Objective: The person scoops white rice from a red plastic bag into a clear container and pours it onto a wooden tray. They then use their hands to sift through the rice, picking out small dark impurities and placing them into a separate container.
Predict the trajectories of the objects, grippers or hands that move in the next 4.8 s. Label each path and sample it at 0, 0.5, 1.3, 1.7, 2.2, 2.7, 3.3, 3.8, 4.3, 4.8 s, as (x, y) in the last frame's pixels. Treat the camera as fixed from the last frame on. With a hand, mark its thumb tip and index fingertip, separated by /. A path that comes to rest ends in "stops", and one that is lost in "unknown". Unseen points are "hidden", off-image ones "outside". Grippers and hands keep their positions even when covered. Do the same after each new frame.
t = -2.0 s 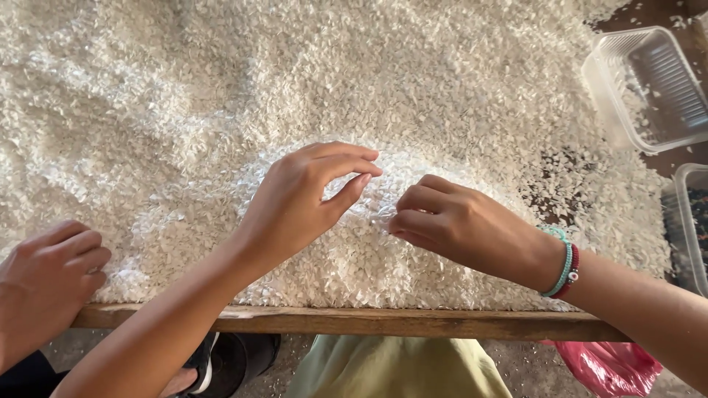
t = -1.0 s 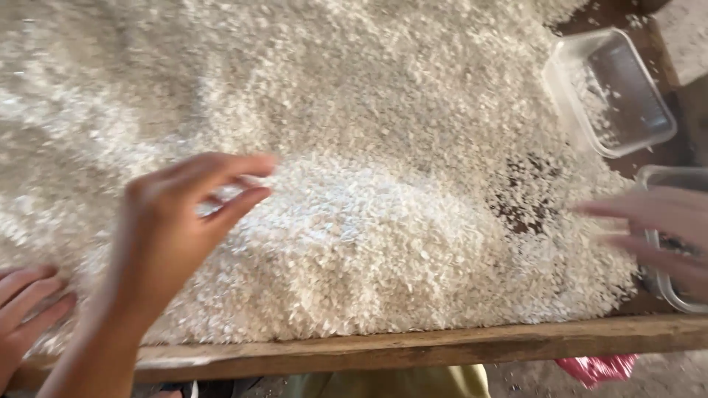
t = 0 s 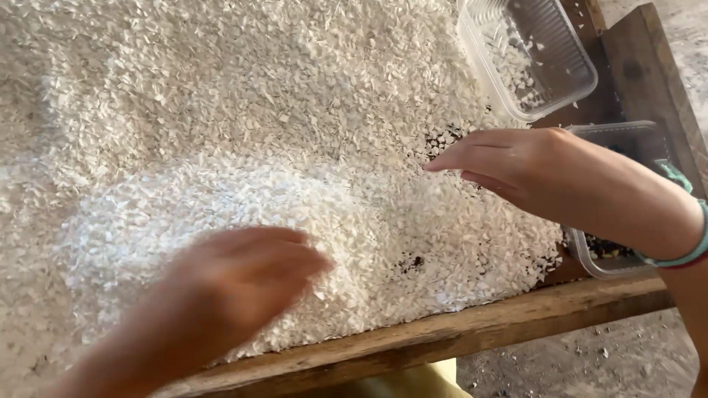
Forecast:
pile of white rice: (254, 171) (282, 167) (298, 172) stops
small impurity speck: hidden hidden hidden hidden hidden hidden (448, 166) (445, 165) (456, 178) hidden
left hand: (306, 288)/(325, 278) (421, 217)/(425, 161) (451, 276)/(472, 215) (426, 223)/(439, 208) (426, 231)/(437, 229) (445, 222)/(440, 217) (439, 175)/(443, 178) (438, 177)/(440, 179) (446, 176)/(447, 173) (376, 141)/(410, 158)
right hand: (483, 180)/(436, 162) (531, 123)/(507, 112) (532, 116)/(507, 112) (513, 140)/(489, 133) (521, 149)/(493, 135) (498, 147)/(483, 137) (466, 186)/(464, 169) (462, 188)/(462, 172) (474, 192)/(473, 178) (622, 186)/(607, 186)

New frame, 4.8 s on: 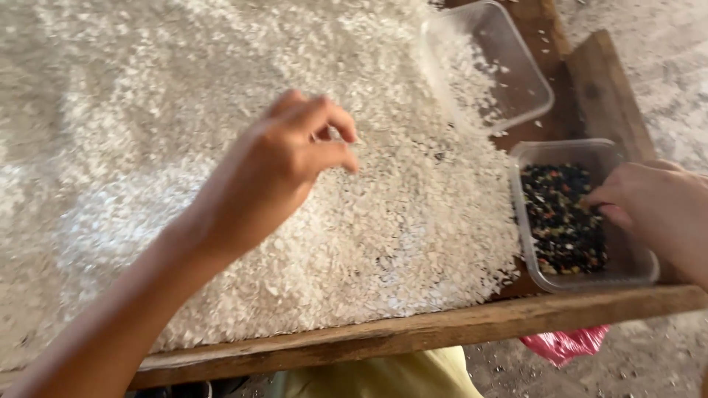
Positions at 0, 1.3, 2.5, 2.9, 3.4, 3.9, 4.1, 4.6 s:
small impurity speck: hidden hidden (389, 195) (396, 188) (594, 202) hidden hidden hidden
left hand: (317, 150)/(346, 166) (320, 171)/(329, 165) (386, 205)/(392, 209) (387, 197)/(394, 197) (329, 156)/(311, 164) (331, 194)/(343, 177) (392, 289)/(415, 241) (423, 289)/(445, 236)
right hand: (602, 208)/(588, 207) (436, 180)/(422, 171) (392, 212)/(395, 191) (405, 198)/(404, 184) (602, 212)/(612, 199) (628, 181)/(598, 189) (558, 152)/(518, 155) (519, 191)/(486, 177)

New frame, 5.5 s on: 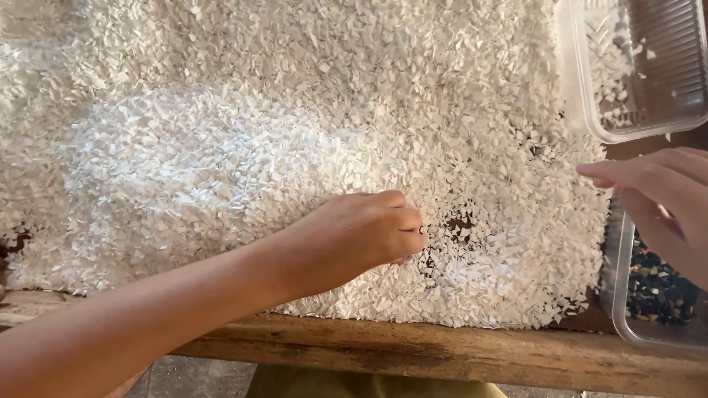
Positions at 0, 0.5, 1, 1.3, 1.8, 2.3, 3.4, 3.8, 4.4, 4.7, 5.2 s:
pile of white rice: (288, 127) (288, 127) (288, 127) (288, 127) (288, 127) (288, 127) (279, 99) (280, 103) (281, 107) (273, 105) (279, 109)
left hand: (397, 241)/(382, 261) (433, 258)/(434, 239) (436, 256)/(445, 228) (438, 251)/(453, 209) (403, 231)/(396, 226) (364, 176)/(368, 142) (447, 177)/(452, 102) (481, 199)/(473, 119) (451, 177)/(455, 105) (460, 183)/(463, 102) (407, 184)/(471, 110)
right hand: (628, 179)/(580, 163) (491, 287)/(485, 251) (454, 270)/(452, 248) (451, 262)/(451, 241) outside (692, 245)/(692, 240) (573, 207)/(571, 184) (556, 210)/(554, 200) (560, 211)/(561, 199) (563, 211)/(564, 200) (555, 215)/(559, 200)

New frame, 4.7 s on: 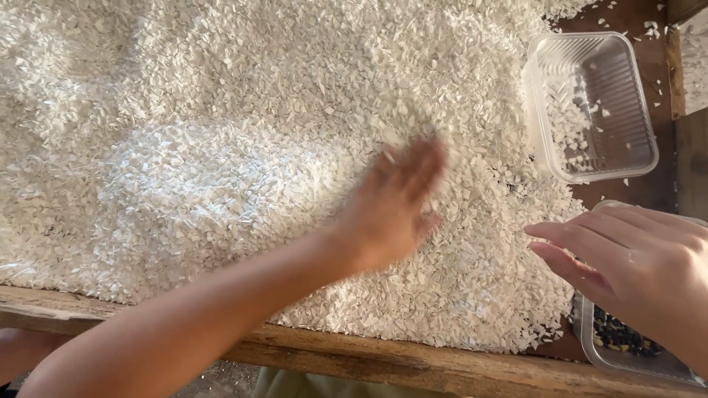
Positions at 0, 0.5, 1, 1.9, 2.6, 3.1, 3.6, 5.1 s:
pile of white rice: (288, 144) (292, 147) (284, 149) (253, 158) (269, 158) (262, 158) (269, 164) (250, 154)
left hand: (447, 219)/(449, 149) (401, 218)/(457, 156) (459, 316)/(493, 255) (161, 272)/(192, 249) (181, 248)/(204, 226) (181, 249)/(206, 223) (197, 260)/(213, 233) (203, 271)/(218, 243)
right hand: (533, 245)/(535, 236) (528, 249)/(532, 237) (529, 248)/(529, 235) (436, 260)/(377, 250) (388, 250)/(362, 187) (336, 300)/(331, 212) (370, 218)/(354, 152) (343, 225)/(346, 146)

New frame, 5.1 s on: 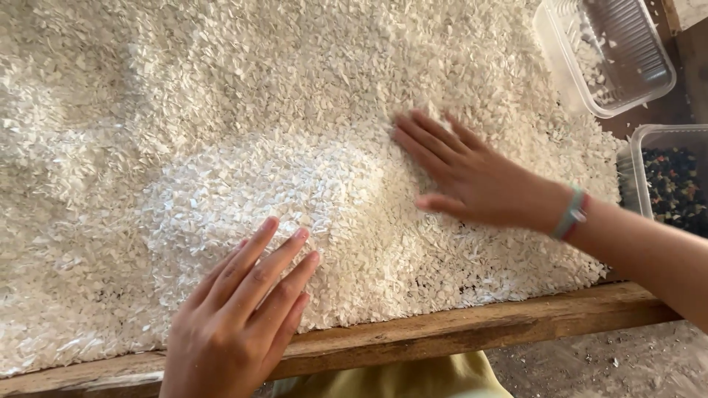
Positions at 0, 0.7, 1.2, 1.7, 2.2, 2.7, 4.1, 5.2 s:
pile of white rice: (310, 160) (309, 160) (310, 155) (308, 151) (304, 153) (298, 145) stops
left hand: (307, 287)/(317, 256) (304, 287)/(315, 259) (307, 289)/(315, 257) (305, 286)/(313, 252) (305, 286)/(316, 253) (307, 290)/(318, 256) (399, 227)/(398, 157) (254, 156)/(318, 153)
right hand: (417, 208)/(395, 130) (412, 161)/(377, 79) (423, 193)/(405, 104) (470, 236)/(455, 143) (460, 223)/(464, 132) (468, 209)/(476, 109) (494, 173)/(519, 44) (422, 241)/(414, 139)

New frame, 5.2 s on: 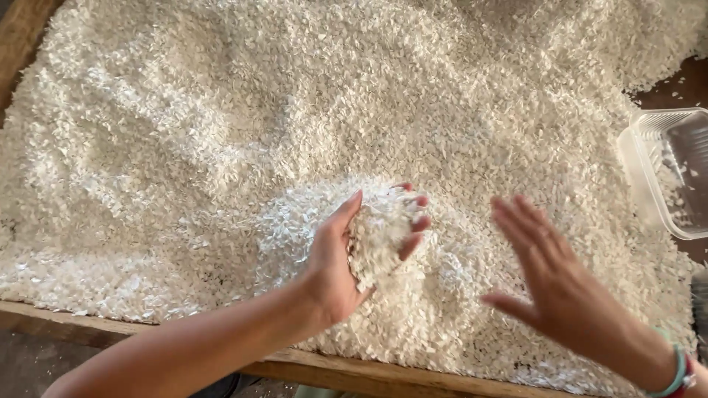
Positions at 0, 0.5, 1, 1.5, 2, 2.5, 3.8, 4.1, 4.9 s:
pile of white rice: (371, 182) (371, 182) (371, 182) (371, 182) (371, 182) (372, 189) (372, 197) (370, 200) (368, 193)
handful of white rice: (382, 234) (402, 267) (390, 261) hidden hidden hidden hidden hidden hidden
left hand: (362, 195)/(409, 204) (380, 222)/(389, 264) (408, 246)/(400, 244) (325, 276)/(351, 252) (393, 251)/(409, 209) (375, 217)/(401, 215) (365, 220)/(403, 224) (366, 222)/(404, 224) (372, 235)/(409, 235)
right hand: (482, 303)/(494, 212) (402, 383)/(378, 279) (490, 257)/(482, 180) (483, 262)/(492, 180) (478, 229)/(456, 205) (484, 202)/(478, 149) (456, 219)/(427, 176) (485, 117)/(471, 89) (489, 107)/(479, 72)

